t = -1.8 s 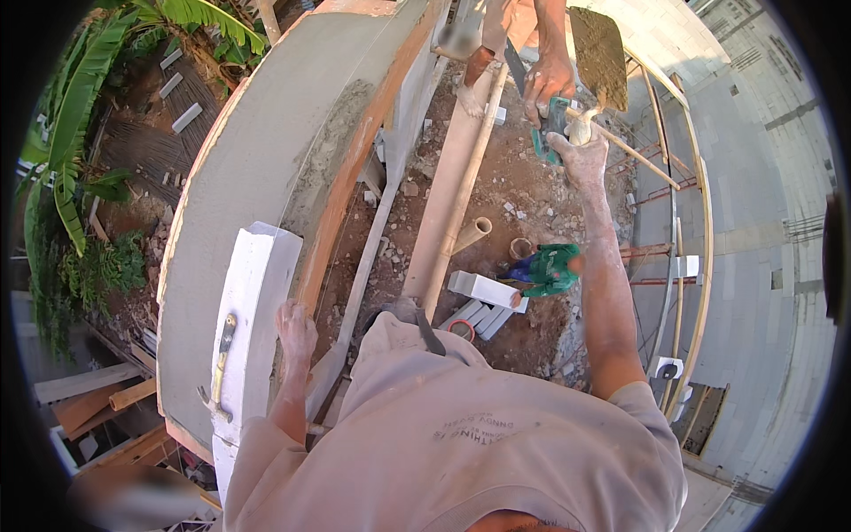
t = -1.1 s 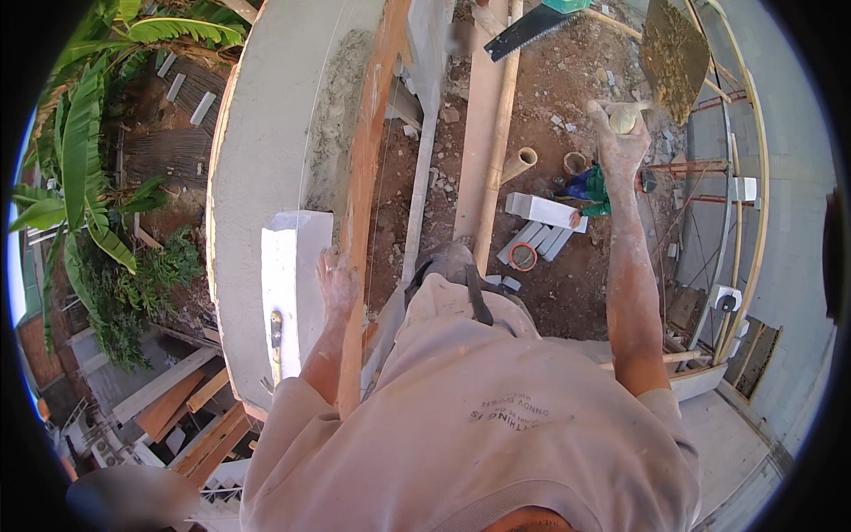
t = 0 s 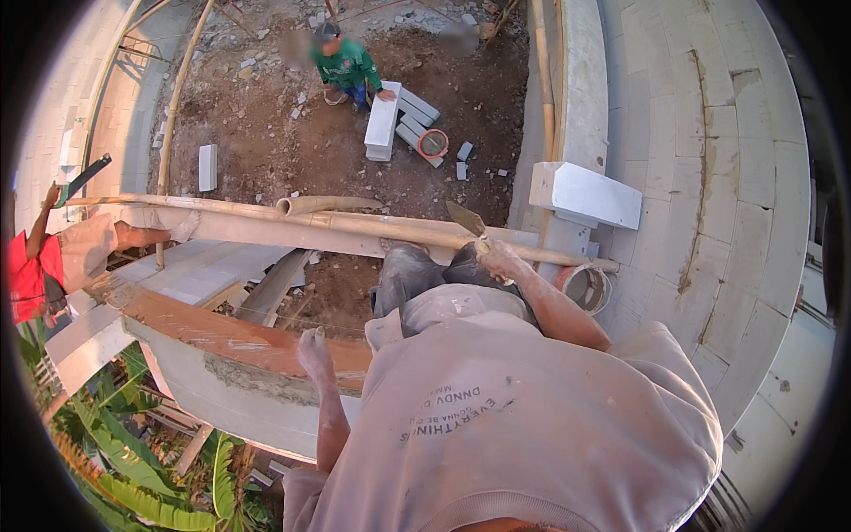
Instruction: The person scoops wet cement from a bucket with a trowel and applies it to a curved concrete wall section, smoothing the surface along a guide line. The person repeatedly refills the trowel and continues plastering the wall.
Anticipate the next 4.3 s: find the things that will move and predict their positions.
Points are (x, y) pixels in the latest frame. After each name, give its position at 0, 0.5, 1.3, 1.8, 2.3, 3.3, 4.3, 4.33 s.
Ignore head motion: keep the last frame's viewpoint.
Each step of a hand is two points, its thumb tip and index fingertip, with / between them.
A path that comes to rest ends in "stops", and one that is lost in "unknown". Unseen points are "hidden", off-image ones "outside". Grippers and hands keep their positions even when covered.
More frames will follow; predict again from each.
metal masonry trowel: (471, 227) (421, 227) (333, 347) (344, 350) (326, 429) (349, 475) (357, 498) (358, 496)
left hand: (320, 332)/(318, 331) (394, 279)/(391, 278) (360, 345)/(364, 346) (371, 351)/(375, 357) (358, 426)/(361, 432) (369, 462)/(372, 467) (379, 480)/(381, 486) (379, 482)/(381, 488)
right hand: (484, 260)/(486, 257) (440, 244)/(438, 250) (390, 259)/(388, 257) (442, 238)/(445, 237) (420, 238)/(431, 236) (417, 189)/(417, 189) (431, 208)/(435, 209) (431, 210)/(435, 211)

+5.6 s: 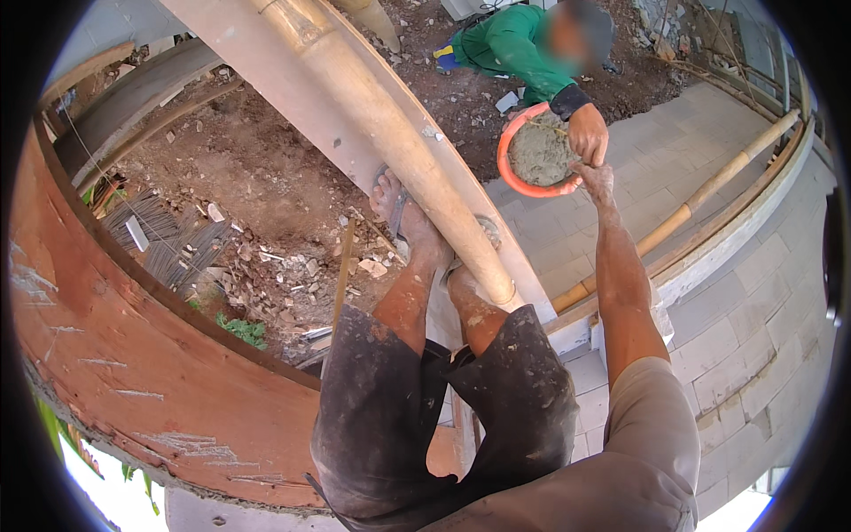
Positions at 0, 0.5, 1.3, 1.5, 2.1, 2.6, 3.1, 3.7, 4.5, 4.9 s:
metal masonry trowel: hidden outside (204, 504) (216, 506) (234, 503) (189, 528) hidden hidden hidden hidden
orange bucket of cement: (543, 150) (582, 170) hidden hidden hidden hidden hidden hidden hidden hidden
left hand: (196, 512)/(195, 512) (225, 528)/(225, 526) (241, 518)/(233, 512) (254, 522)/(243, 515) (270, 523)/(259, 511) outside unknown
right hand: (574, 163)/(588, 164) (611, 206)/(614, 212) unknown

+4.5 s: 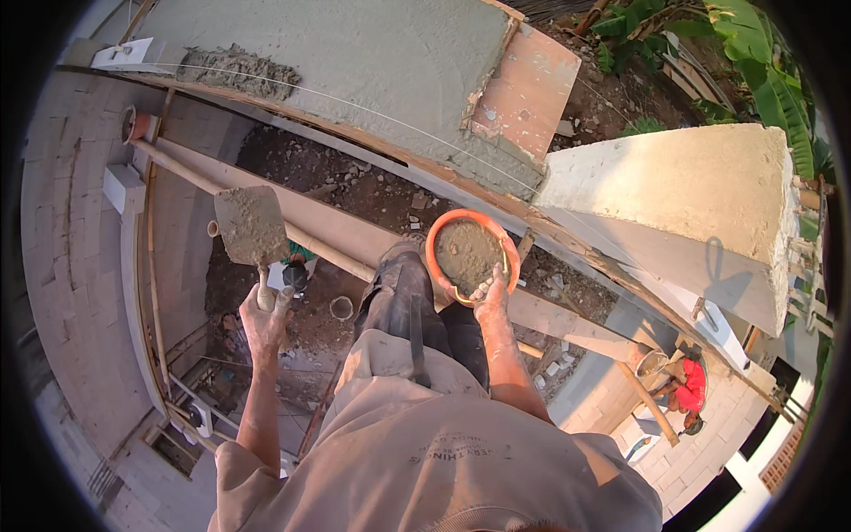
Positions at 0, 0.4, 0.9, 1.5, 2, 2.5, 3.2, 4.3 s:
metal masonry trowel: (255, 241) (343, 396) (386, 378) (367, 335) (390, 273) (400, 244) (389, 246) (391, 256)
orange bucket of cement: (472, 258) (416, 241) (362, 247) (353, 247) (346, 254) (353, 253) stops
left hand: (290, 286)/(279, 296) (379, 407)/(382, 420) (415, 388)/(403, 389) (393, 338)/(398, 356) (395, 288)/(420, 282) (344, 278)/(347, 280) (351, 295)/(356, 295) (440, 314)/(430, 309)
right hand: (497, 267)/(488, 278) (426, 239)/(422, 252) (382, 244)/(381, 253) (360, 244)/(359, 254) (400, 286)/(411, 286) (413, 255)/(418, 251) (391, 256)/(394, 252) (397, 263)/(395, 257)

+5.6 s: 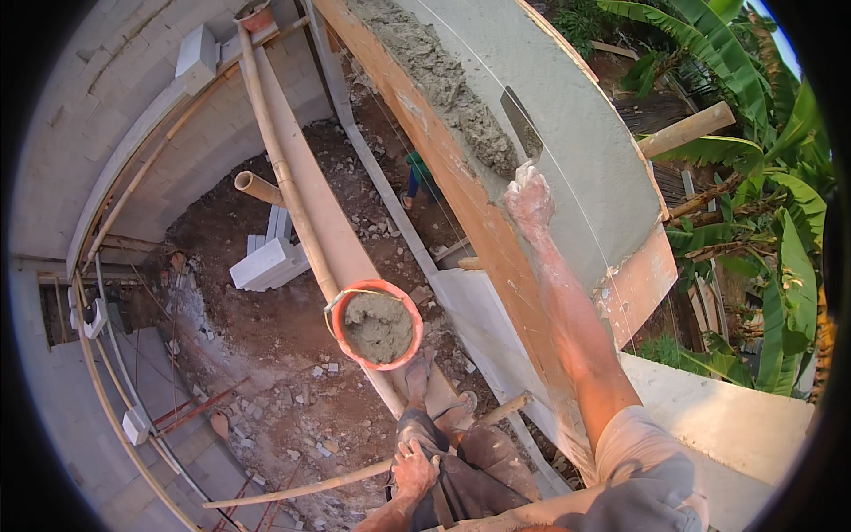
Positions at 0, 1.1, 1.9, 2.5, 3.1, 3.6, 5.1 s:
metal masonry trowel: (524, 140) (515, 197) (516, 166) (482, 149) (503, 181) (462, 165) (391, 330)
left hand: (438, 460)/(410, 442) (423, 471)/(405, 459) (365, 487)/(358, 480) (365, 491)/(360, 486) (376, 474)/(369, 467) (406, 464)/(391, 449) (439, 436)/(429, 431)
right hand: (513, 184)/(523, 177) (532, 215)/(514, 218) (516, 181)/(502, 187) (450, 171)/(459, 177) (489, 191)/(481, 201) (440, 196)/(450, 199) (396, 343)/(399, 342)

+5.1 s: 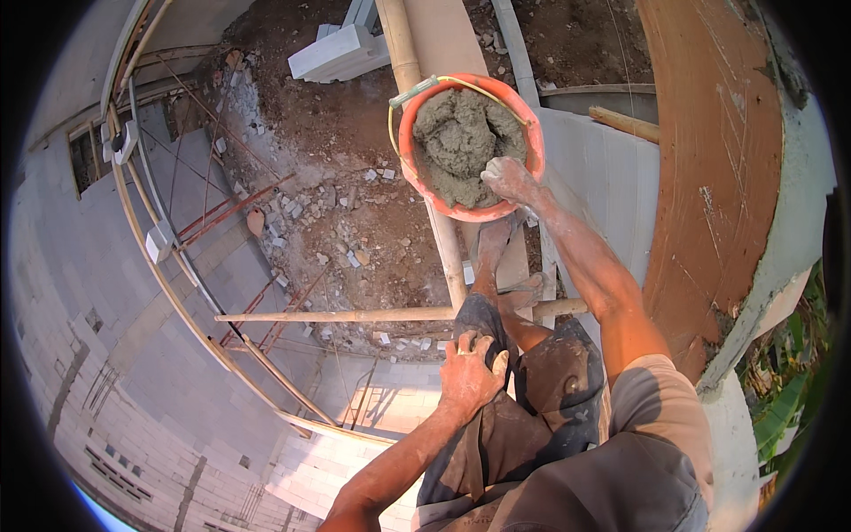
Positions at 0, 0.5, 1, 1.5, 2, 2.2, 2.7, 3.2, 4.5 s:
metal masonry trowel: (487, 160) (493, 193) (827, 259) (646, 176) (487, 155) (507, 110) (505, 178) (461, 178) (658, 272)
left hand: (502, 358)/(491, 341) (495, 351)/(483, 333) (511, 350)/(494, 330) (511, 356)/(491, 342) (510, 362)/(495, 350) (511, 362)/(494, 348) (508, 357)/(489, 338) (494, 352)/(479, 333) (527, 311)/(532, 295)
right hand: (489, 182)/(493, 181) (517, 234)/(525, 245) (805, 285)/(812, 278) (631, 267)/(645, 254) (516, 199)/(516, 193) (534, 159)/(541, 156) (505, 203)/(514, 200) (454, 178)/(454, 189) (648, 357)/(640, 355)

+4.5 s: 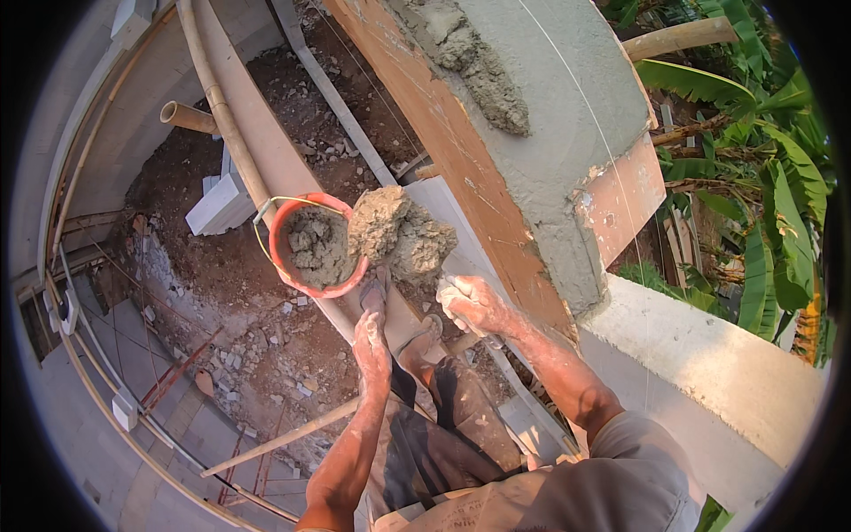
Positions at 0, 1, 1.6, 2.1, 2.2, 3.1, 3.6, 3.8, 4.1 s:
metal masonry trowel: (415, 250) (522, 170) (461, 78) (440, 161) (458, 166) (361, 113) (336, 229) (321, 226) (314, 215)
left hand: (372, 324)/(378, 316) (446, 146)/(455, 144) (450, 153)/(444, 143) (338, 180)/(335, 169) (326, 250)/(317, 237) (390, 368)/(361, 346) (406, 371)/(375, 360) (412, 370)/(382, 362) (421, 366)/(390, 357)
right hand: (446, 302)/(449, 306) (542, 187)/(514, 182) (463, 91)/(439, 111) (419, 195)/(430, 203) (433, 200)/(441, 208) (340, 142)/(349, 159) (353, 256)/(356, 248) (342, 257)/(344, 252) (341, 244)/(343, 241)

